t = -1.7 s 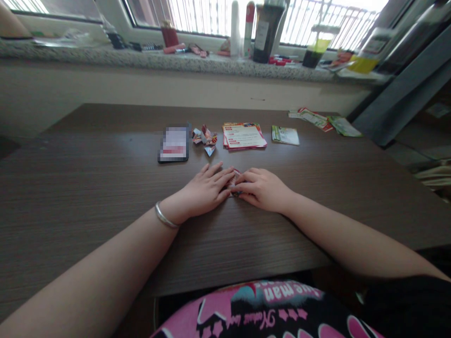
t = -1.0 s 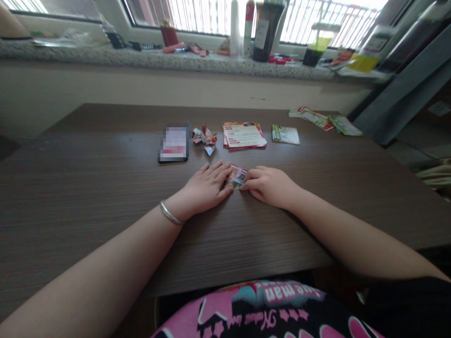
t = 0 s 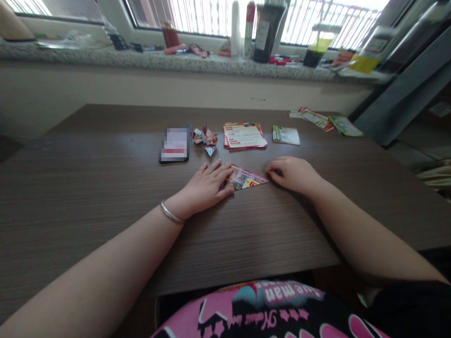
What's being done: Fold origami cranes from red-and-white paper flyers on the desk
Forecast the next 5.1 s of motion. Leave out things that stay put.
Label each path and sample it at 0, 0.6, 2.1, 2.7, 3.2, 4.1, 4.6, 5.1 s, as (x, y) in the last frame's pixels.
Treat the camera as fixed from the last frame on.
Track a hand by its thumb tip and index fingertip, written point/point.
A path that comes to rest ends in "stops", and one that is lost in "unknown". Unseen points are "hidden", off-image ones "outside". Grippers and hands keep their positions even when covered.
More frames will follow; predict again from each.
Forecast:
red-and-white flyer sheet for origami: (242, 178) (240, 178) (251, 178) (247, 183) (244, 186) (241, 185) (242, 184) (247, 181)
left hand: (233, 188)/(234, 170) (230, 183)/(229, 162) (234, 189)/(242, 164) (237, 186)/(242, 181) (238, 192)/(242, 192) (238, 191)/(242, 179) (235, 195)/(233, 160) (233, 196)/(231, 171)
right hand: (271, 172)/(266, 174) (255, 181)/(250, 173) (263, 167)/(260, 171) (259, 186)/(258, 184) (256, 196)/(251, 198) (250, 195)/(258, 200) (251, 186)/(257, 192) (262, 173)/(267, 177)

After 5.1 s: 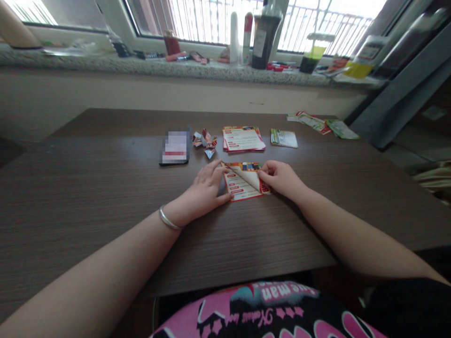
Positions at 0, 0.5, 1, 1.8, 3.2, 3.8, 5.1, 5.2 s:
red-and-white flyer sheet for origami: (244, 181) (249, 184) (244, 186) (243, 187) (237, 193) (238, 188) (251, 206) (253, 208)
left hand: (231, 195)/(229, 172) (229, 196)/(238, 184) (230, 194)/(232, 184) (229, 195)/(240, 185) (236, 218)/(237, 177) (234, 200)/(237, 178) (233, 198)/(240, 184) (234, 199)/(242, 186)
right hand: (258, 173)/(263, 178) (267, 168)/(270, 173) (264, 174)/(269, 177) (267, 162)/(265, 160) (251, 219)/(235, 203) (247, 210)/(240, 211) (264, 197)/(271, 199) (264, 196)/(272, 198)

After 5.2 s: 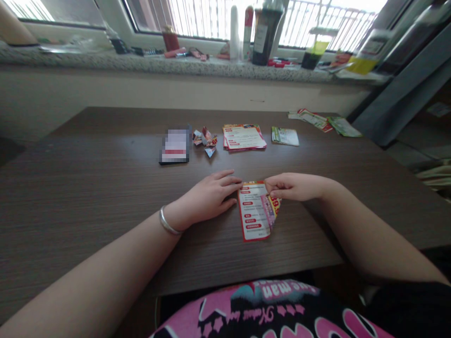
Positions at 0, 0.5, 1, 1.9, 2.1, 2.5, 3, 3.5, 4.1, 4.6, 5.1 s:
red-and-white flyer sheet for origami: (257, 209) (263, 211) (260, 210) (256, 213) (256, 213) (255, 214) (252, 217) (252, 216) (246, 205) (242, 197) (245, 191)
left hand: (237, 200)/(245, 186) (238, 205)/(249, 194) (238, 200)/(242, 194) (240, 196)/(238, 192) (240, 195)/(238, 193) (243, 197)/(236, 193) (244, 199)/(236, 193) (243, 199)/(236, 196) (240, 188)/(240, 188) (245, 184)/(243, 184) (243, 181)/(243, 173)
right hand: (269, 197)/(277, 199) (261, 189)/(265, 193) (255, 189)/(256, 189) (248, 191)/(248, 189) (248, 191)/(248, 189) (247, 191)/(247, 188) (245, 191)/(244, 188) (245, 195)/(244, 193) (249, 184)/(249, 185) (248, 177)/(249, 179) (247, 176)/(249, 177)

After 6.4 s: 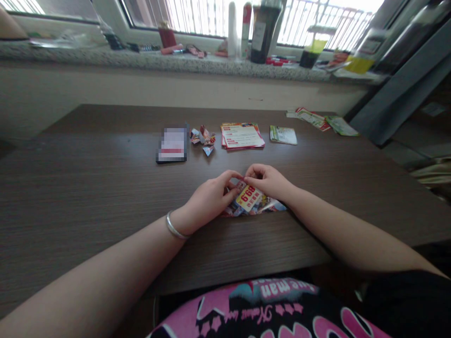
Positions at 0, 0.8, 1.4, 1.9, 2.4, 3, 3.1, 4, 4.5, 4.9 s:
red-and-white flyer sheet for origami: (250, 199) (253, 195) (256, 188) (256, 183) (256, 184) (240, 172) stops
left hand: (239, 192)/(242, 181) (245, 199)/(248, 190) (246, 210)/(254, 194) (249, 213)/(256, 195) (248, 213)/(257, 194) (242, 203)/(246, 184) (241, 203)/(244, 183) (239, 203)/(241, 185) stops
right hand: (243, 180)/(247, 182) (245, 176)/(248, 179) (250, 170)/(252, 173) (253, 167)/(255, 169) (252, 167)/(254, 169) (253, 181)/(249, 182) (249, 182)/(244, 183) (254, 184)/(251, 186) (266, 181)/(261, 184) (272, 182)/(267, 184)

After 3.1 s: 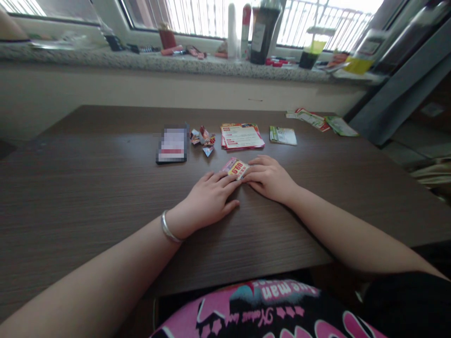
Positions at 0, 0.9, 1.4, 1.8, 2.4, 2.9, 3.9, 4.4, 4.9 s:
left hand: (239, 202)/(243, 182) (237, 203)/(240, 185) (236, 203)/(239, 185) (236, 203)/(239, 184) (234, 203)/(238, 185) (240, 199)/(246, 179) (211, 190)/(219, 188) (205, 191)/(208, 193) (199, 184)/(199, 190)
right hand: (248, 181)/(243, 182) (253, 183)/(249, 185) (264, 181)/(260, 184) (270, 181)/(266, 184) (279, 175)/(273, 178) (251, 184)/(245, 182) (254, 182)/(248, 183) (256, 182)/(250, 183) (257, 184)/(250, 184)

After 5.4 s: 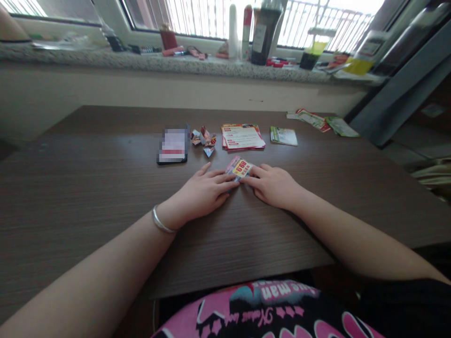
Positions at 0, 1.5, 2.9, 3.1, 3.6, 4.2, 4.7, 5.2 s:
red-and-white flyer sheet for origami: (240, 170) (243, 172) (238, 190) (236, 189) (234, 178) (233, 182) (234, 183) (234, 187)
left hand: (227, 194)/(240, 184) (213, 190)/(219, 191) (224, 188)/(230, 172) (225, 191)/(233, 181) (227, 192)/(234, 187) (228, 198)/(236, 182) (229, 197)/(233, 193) (232, 192)/(227, 192)
right hand: (252, 187)/(241, 180) (287, 172)/(283, 177) (260, 189)/(252, 191) (257, 190)/(247, 187) (250, 189)/(245, 178) (250, 197)/(246, 191) (248, 196)/(242, 186) (241, 198)/(241, 195)

